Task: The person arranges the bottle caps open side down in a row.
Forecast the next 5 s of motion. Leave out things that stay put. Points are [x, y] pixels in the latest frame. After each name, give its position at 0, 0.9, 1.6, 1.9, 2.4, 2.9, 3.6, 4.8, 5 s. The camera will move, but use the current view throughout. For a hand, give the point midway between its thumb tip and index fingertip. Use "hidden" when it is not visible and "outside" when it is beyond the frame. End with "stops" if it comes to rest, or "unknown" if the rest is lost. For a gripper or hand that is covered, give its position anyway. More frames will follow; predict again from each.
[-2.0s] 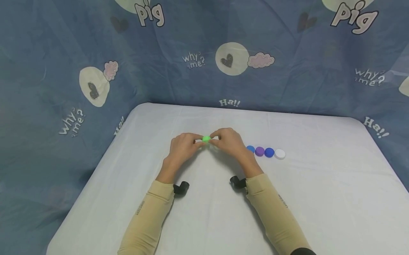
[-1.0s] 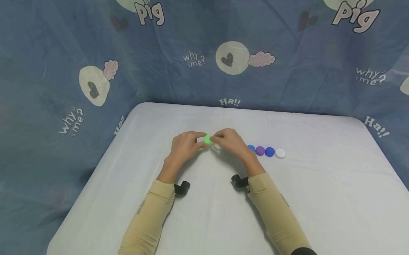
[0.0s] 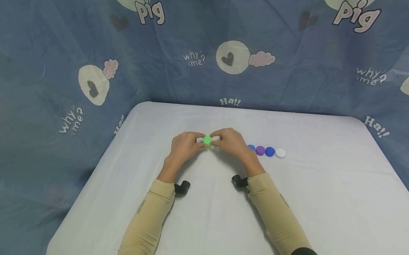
left hand: [201, 141] [202, 142] [203, 144] [202, 144] [197, 141] [190, 141] [184, 141] [191, 143] [191, 142]
right hand: [204, 140] [205, 141] [206, 143] [206, 143] [203, 140] [199, 141] [192, 142] stops

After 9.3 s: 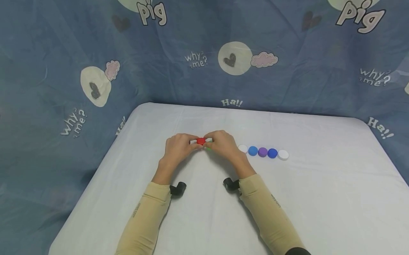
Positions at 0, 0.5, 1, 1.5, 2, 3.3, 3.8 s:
right hand: [198, 141] [198, 143] [198, 145] [198, 144] [198, 143] [208, 132] [221, 131]

